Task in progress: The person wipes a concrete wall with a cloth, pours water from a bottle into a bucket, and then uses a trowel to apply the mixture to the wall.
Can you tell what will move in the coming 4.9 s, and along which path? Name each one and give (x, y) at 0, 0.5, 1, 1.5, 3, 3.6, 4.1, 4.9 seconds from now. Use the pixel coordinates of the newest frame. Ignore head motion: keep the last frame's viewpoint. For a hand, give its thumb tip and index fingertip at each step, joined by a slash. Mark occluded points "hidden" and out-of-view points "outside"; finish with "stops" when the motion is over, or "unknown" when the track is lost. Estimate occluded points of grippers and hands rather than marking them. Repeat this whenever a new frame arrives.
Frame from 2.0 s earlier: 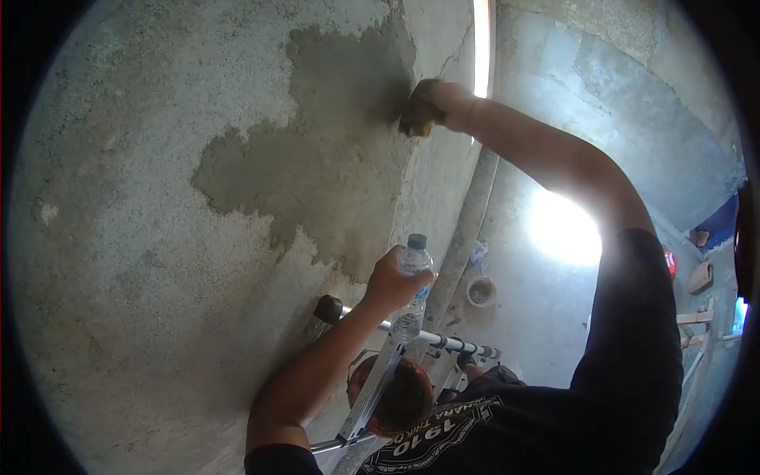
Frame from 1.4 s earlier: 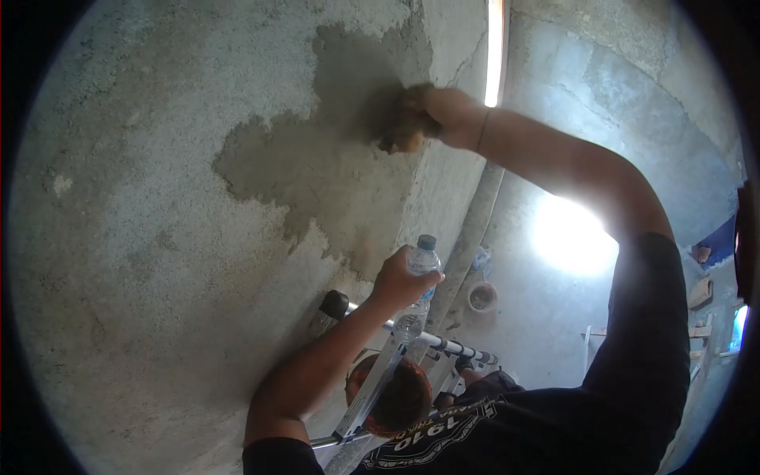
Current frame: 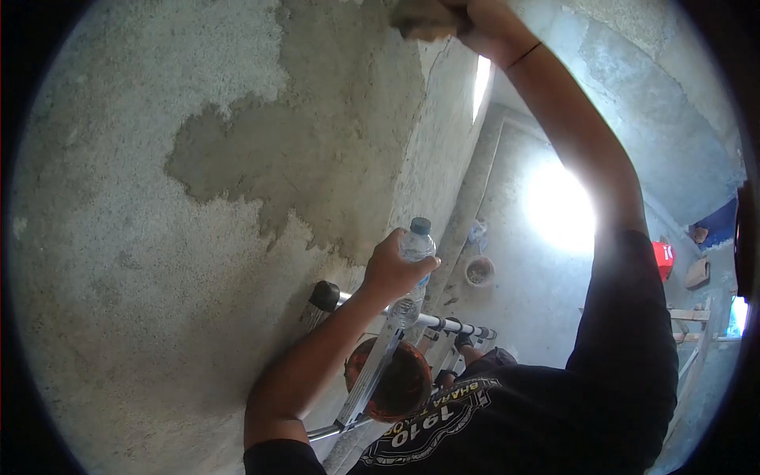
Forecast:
brown cement-stained cloth: (424, 18) (417, 60) (422, 121) (428, 123) (409, 194) (413, 93) (419, 152) (404, 58)
clear plastic water bottle: (412, 272) (411, 272) (412, 272) (414, 277) (410, 303) (408, 313) stops
left hand: (434, 263)/(416, 245) (433, 262)/(417, 248) (434, 262)/(416, 245) (433, 271)/(411, 250) (432, 315)/(423, 274) (421, 326)/(427, 282) (423, 327)/(426, 282) (424, 320)/(423, 277)
right hand: outside (422, 61)/(411, 66) (416, 104)/(410, 104) (432, 115)/(426, 108) (416, 184)/(410, 185) (428, 81)/(400, 69) (418, 152)/(418, 145) (407, 80)/(408, 64)

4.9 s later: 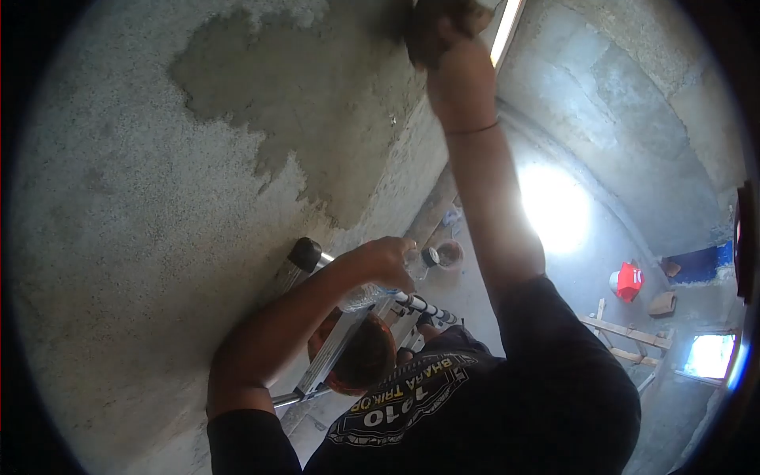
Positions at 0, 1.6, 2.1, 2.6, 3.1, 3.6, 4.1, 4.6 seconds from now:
brown cement-stained cloth: (439, 26) (412, 114) (420, 99) (436, 69) (446, 61) (447, 55) (459, 38) (412, 41)
right hand: (438, 48)/(441, 33) (417, 124)/(416, 117) (420, 96)/(415, 95) (428, 68)/(424, 65) (449, 56)/(446, 50) (462, 44)/(457, 31) (456, 41)/(457, 27) (425, 35)/(420, 10)

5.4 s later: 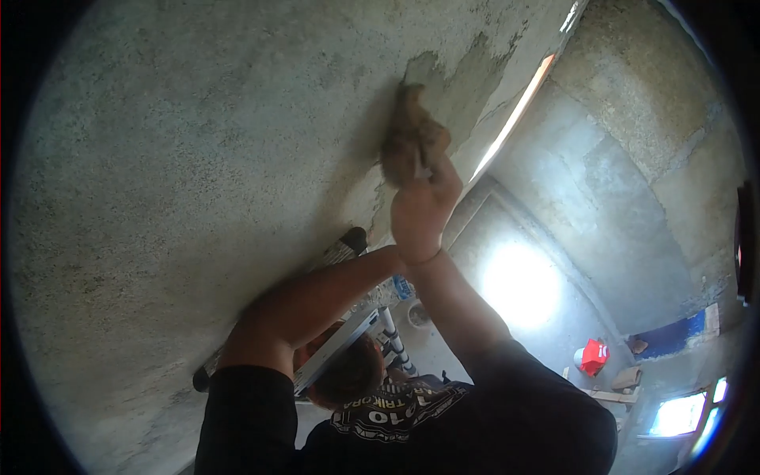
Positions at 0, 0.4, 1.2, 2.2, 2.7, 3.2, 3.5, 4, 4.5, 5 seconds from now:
brown cement-stained cloth: (411, 137) (428, 140) (442, 152) (516, 56) (514, 67) (475, 114) (478, 125) (491, 87) (514, 168) (470, 216)
clear plastic water bottle: (395, 291) (393, 291) (384, 292) (399, 286) (398, 288) (399, 288) (396, 292) (397, 288) (441, 260) (448, 256)
left hand: (414, 298)/(424, 279) (422, 292)/(437, 283) (417, 297)/(429, 286) (419, 298)/(417, 267) (418, 298)/(417, 267) (419, 298)/(418, 270) (416, 301)/(416, 274) (418, 296)/(417, 269) (448, 273)/(454, 243) (455, 258)/(455, 236)
right hand: (416, 156)/(415, 131) (427, 158)/(422, 152) (449, 157)/(442, 156) (517, 79)/(518, 74) (522, 76)/(523, 67) (487, 103)/(481, 96) (478, 128)/(478, 119) (498, 77)/(484, 77) (533, 164)/(517, 150) (488, 201)/(480, 184)

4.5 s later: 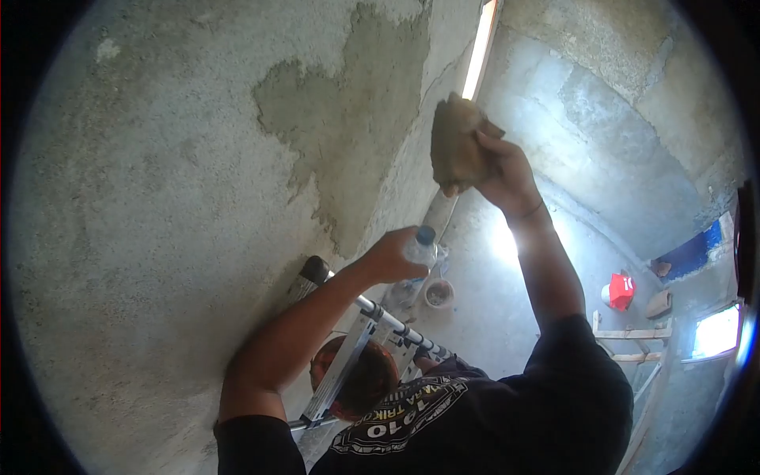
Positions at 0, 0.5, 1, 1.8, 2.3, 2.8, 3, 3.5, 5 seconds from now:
brown cement-stained cloth: (461, 144) (430, 207) (407, 233) (410, 233) (407, 231) (409, 232) (410, 233) (409, 234) (416, 236)
clear plastic water bottle: (413, 262) (416, 259) (401, 285) (400, 279) (398, 277) (399, 279) stops
left hand: (423, 275)/(423, 239) (424, 259)/(420, 234) (417, 276)/(391, 249) (418, 280)/(397, 252) (418, 277)/(398, 251) (418, 277)/(398, 251) (419, 278)/(398, 251) (420, 280)/(399, 251) (424, 282)/(403, 253)
right hand: (481, 133)/(459, 120) (445, 186)/(434, 168) (382, 73)/(412, 49) (401, 125)/(404, 128) (429, 120)/(428, 118) (467, 147)/(439, 140) (469, 144)/(442, 137) (345, 125)/(366, 73) (398, 90)/(423, 70)

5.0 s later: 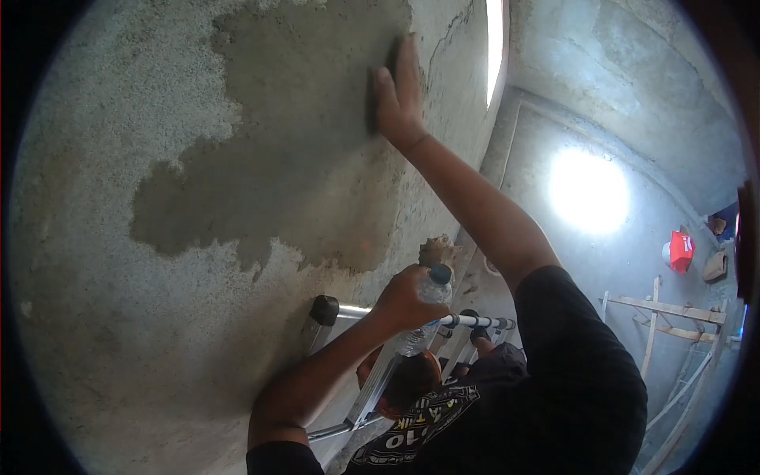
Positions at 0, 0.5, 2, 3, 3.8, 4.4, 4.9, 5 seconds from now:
brown cement-stained cloth: (437, 252) (437, 251) (463, 255) (382, 76) (371, 62) (339, 187) (350, 237) (352, 234)
clear plastic water bottle: (424, 310) (425, 309) (434, 312) (423, 286) (430, 280) (418, 318) (419, 315) (418, 310)
left hand: (445, 311)/(425, 272) (443, 310)/(423, 272) (448, 316)/(449, 284) (439, 292)/(419, 253) (437, 296)/(421, 249) (426, 329)/(436, 294) (430, 322)/(435, 293) (429, 317)/(436, 288)
right hand: (370, 80)/(402, 40) (372, 59)/(404, 21) (486, 253)/(464, 254) (380, 60)/(371, 67) (368, 82)/(345, 70) (328, 196)/(321, 184) (348, 235)/(331, 232) (351, 246)/(331, 237)

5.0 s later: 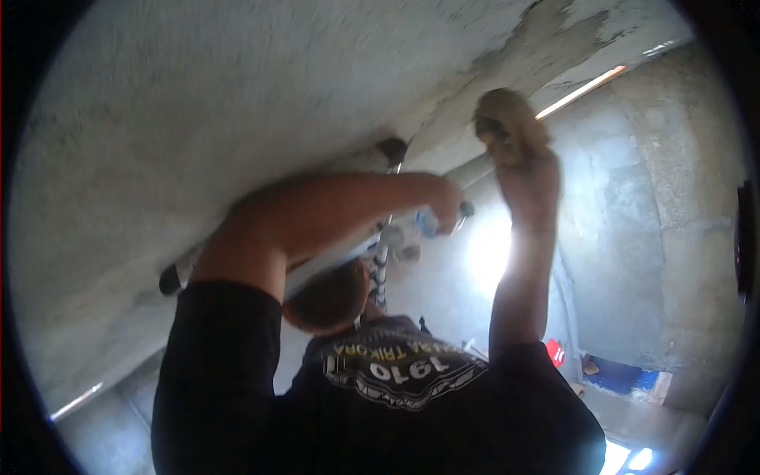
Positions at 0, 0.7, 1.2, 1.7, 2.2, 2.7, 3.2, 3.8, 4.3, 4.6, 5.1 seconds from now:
brown cement-stained cloth: (508, 123) (361, 238) (348, 253) (348, 248) (363, 240) stops
clear plastic water bottle: (425, 222) (452, 198) (449, 202) (451, 202) (449, 202) (450, 204) (452, 203) (442, 218) (430, 221) (432, 219) (453, 204)
orange mortar bucket: (325, 296) (325, 296) (325, 296) (325, 296) (325, 296) (325, 296) (325, 296) (325, 284) (338, 292) (375, 297) (461, 311)
left hand: (438, 232)/(449, 214) (469, 205)/(474, 178) (468, 208)/(472, 178) (466, 209)/(470, 184) (467, 209)/(471, 184) (467, 212)/(470, 188) (468, 210)/(468, 188) (458, 214)/(462, 200) (442, 240)/(444, 213) (445, 229)/(445, 202) (477, 203)/(475, 160)
right hand: (526, 129)/(509, 112) (371, 250)/(362, 231) (353, 255)/(346, 231) (351, 244)/(344, 236) (366, 278)/(365, 262) (356, 271)/(366, 259) (364, 280)/(364, 278) (351, 297)/(353, 293) (372, 300)/(371, 303) (420, 304)/(417, 309) (499, 336)/(493, 333)

